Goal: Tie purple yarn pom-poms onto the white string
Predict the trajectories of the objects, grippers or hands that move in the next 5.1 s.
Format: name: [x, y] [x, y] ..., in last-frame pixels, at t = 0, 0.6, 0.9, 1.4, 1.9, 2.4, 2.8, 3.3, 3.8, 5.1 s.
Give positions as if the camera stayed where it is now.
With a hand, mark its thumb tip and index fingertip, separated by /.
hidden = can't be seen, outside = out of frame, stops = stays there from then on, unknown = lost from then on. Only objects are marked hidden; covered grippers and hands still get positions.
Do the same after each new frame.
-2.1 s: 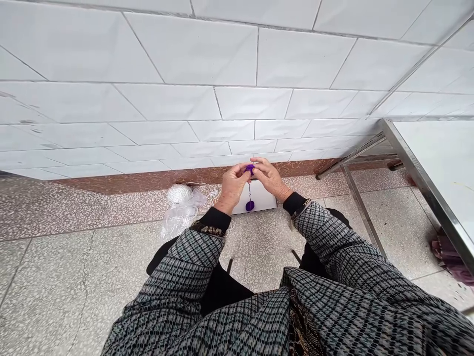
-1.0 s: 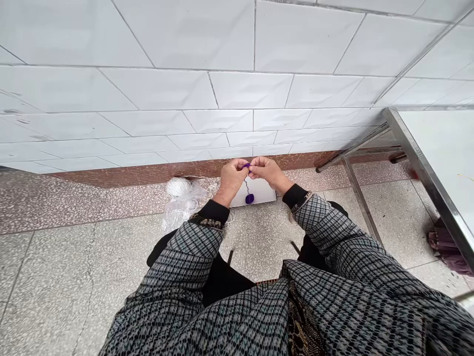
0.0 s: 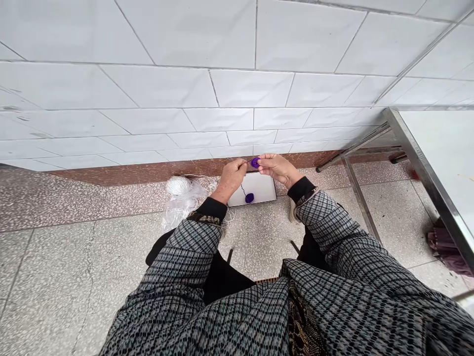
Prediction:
purple yarn pom-pom: [256, 162] [253, 174] [254, 172] [258, 160] [256, 177] [259, 173] [259, 173] [262, 166] [266, 155] [260, 164]
left hand: [246, 165]/[248, 170] [248, 167]/[249, 172] [250, 167]/[250, 173] [259, 176]/[259, 182] [253, 171]/[252, 178] [255, 173]/[256, 178] [243, 162]/[245, 167] [245, 168]/[246, 172] [260, 189]/[257, 194] [260, 176]/[259, 179]
right hand: [255, 162]/[257, 161] [255, 176]/[256, 173] [252, 173]/[256, 172] [258, 161]/[261, 159] [260, 179]/[259, 176] [262, 174]/[261, 171] [261, 172]/[261, 171] [260, 167]/[262, 164] [265, 155]/[267, 153] [259, 164]/[261, 162]

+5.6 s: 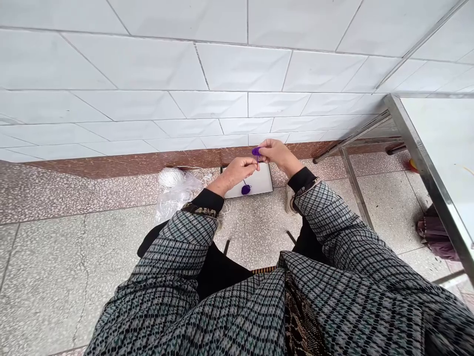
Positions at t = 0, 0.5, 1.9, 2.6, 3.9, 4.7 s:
small purple yarn ball: [245, 190] [245, 190] [245, 190] [245, 190] [237, 183] [232, 187]
left hand: [256, 167]/[257, 171] [254, 164]/[255, 169] [249, 151]/[249, 152] [249, 157]/[249, 162] [251, 165]/[251, 170] [252, 166]/[252, 170]
right hand: [257, 154]/[259, 150] [261, 163]/[260, 161] [248, 153]/[250, 150] [248, 156]/[253, 155] [255, 156]/[258, 156] [254, 151]/[259, 150]

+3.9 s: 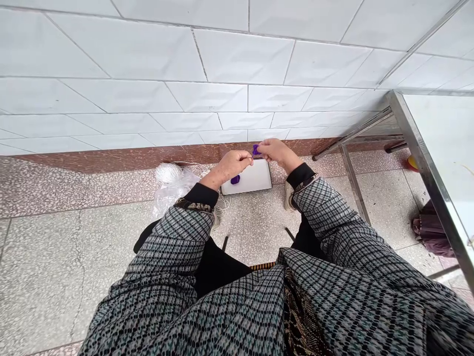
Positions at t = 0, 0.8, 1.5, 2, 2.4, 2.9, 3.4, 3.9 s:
purple yarn pom-pom: [256, 149] [256, 145] [257, 146] [255, 183] [255, 166] [259, 163] [260, 189] [264, 171]
small purple yarn ball: [236, 179] [231, 183] [227, 187] [227, 187] hidden hidden hidden hidden
left hand: [250, 162]/[250, 167] [251, 162]/[252, 166] [251, 163]/[251, 168] [247, 174]/[245, 180] [252, 182]/[253, 187] stops
right hand: [255, 152]/[258, 152] [253, 147]/[259, 147] [255, 148]/[259, 148] [255, 186]/[256, 185] [252, 166]/[258, 166] [259, 166]/[262, 168] [261, 190]/[264, 190] [259, 172]/[263, 171]

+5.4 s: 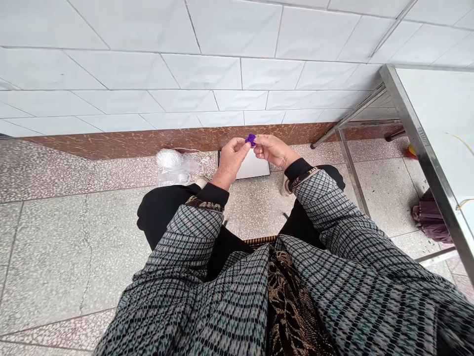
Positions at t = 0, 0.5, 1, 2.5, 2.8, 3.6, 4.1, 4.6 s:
purple yarn pom-pom: [251, 140] [249, 149] [253, 160] [252, 142] [253, 156] [252, 155] [264, 135] [255, 142]
left hand: [249, 144]/[247, 147] [247, 151]/[247, 153] [253, 163]/[251, 166] [252, 159]/[254, 164] [241, 148]/[244, 153] [244, 152]/[248, 156] [258, 169]/[256, 174] [253, 166]/[257, 142]
right hand: [247, 140]/[255, 142] [249, 149]/[250, 145] [255, 164]/[255, 162] [249, 142]/[255, 143] [253, 159]/[255, 157] [251, 159]/[252, 156] [262, 135]/[267, 135] [251, 143]/[256, 141]

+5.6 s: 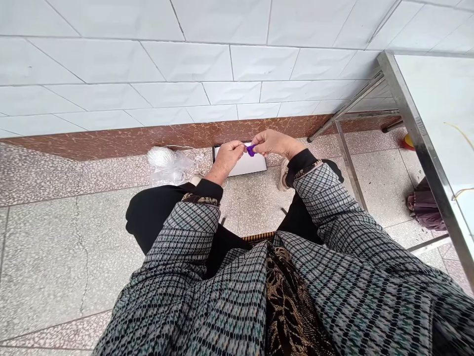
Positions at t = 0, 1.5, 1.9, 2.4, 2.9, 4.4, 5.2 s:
purple yarn pom-pom: [251, 149] [254, 153] [249, 146] [252, 145] [252, 161] [252, 145] [250, 150]
left hand: [244, 148]/[243, 153] [247, 154]/[247, 159] [245, 153]/[243, 158] [247, 154]/[244, 159] [247, 155]/[245, 162] [251, 156]/[251, 161] [246, 161]/[246, 166]
right hand: [252, 153]/[252, 151] [254, 156]/[255, 154] [245, 148]/[247, 145] [250, 146]/[248, 142] [252, 163]/[251, 161] [250, 147]/[253, 146] [248, 153]/[247, 151]

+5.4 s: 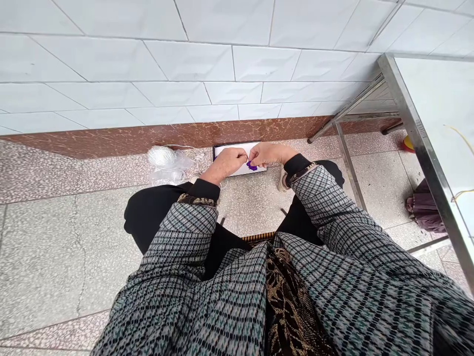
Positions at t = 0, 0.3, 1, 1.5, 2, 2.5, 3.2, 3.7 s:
purple yarn pom-pom: [252, 165] [253, 137] [252, 135] [247, 131] [249, 137] [256, 111] [261, 103] [252, 129]
left hand: [245, 159]/[244, 165] [249, 157]/[246, 163] [250, 155]/[248, 160] [239, 129]/[239, 134] [241, 132]/[241, 138] [245, 137]/[247, 142] [248, 137]/[247, 143] [246, 134]/[247, 139]
right hand: [253, 168]/[252, 167] [252, 137]/[254, 137] [251, 135]/[255, 134] [249, 133]/[248, 131] [251, 139]/[249, 136] [249, 110]/[256, 109] [253, 101]/[264, 104] [252, 132]/[253, 128]

